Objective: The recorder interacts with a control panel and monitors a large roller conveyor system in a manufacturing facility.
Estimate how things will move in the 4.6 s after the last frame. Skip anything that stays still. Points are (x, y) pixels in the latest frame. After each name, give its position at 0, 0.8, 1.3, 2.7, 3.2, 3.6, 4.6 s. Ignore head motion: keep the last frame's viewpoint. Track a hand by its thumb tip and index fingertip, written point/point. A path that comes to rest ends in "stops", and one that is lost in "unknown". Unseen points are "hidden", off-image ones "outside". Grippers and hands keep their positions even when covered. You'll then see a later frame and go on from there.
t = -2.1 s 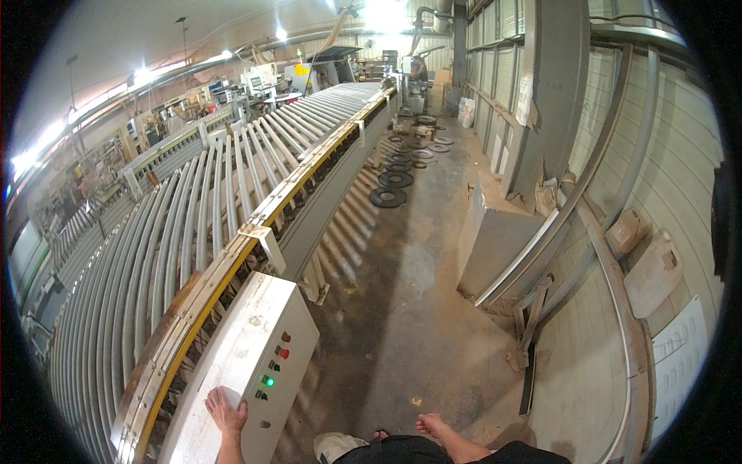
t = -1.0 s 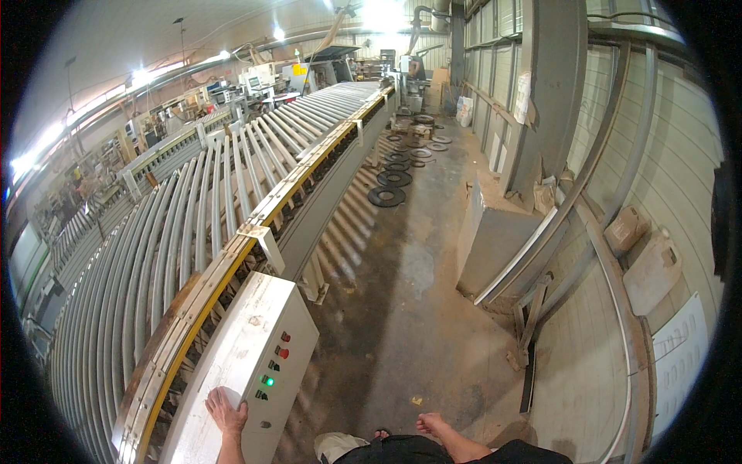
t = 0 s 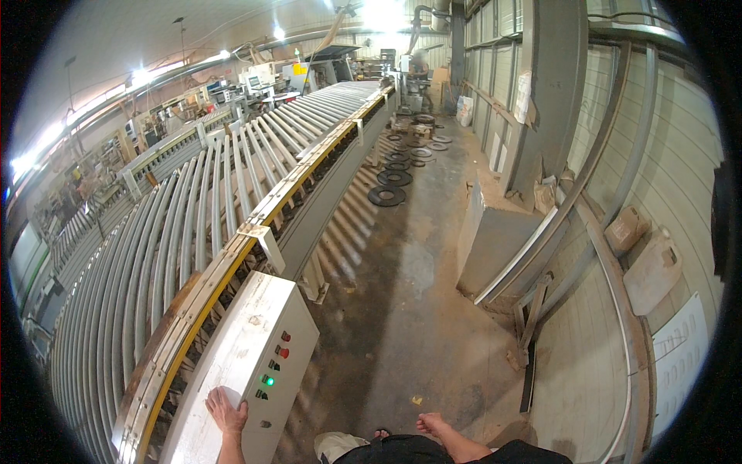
right hand: (420, 416)/(418, 419) (309, 378)/(313, 379) (289, 371)/(295, 370) stops

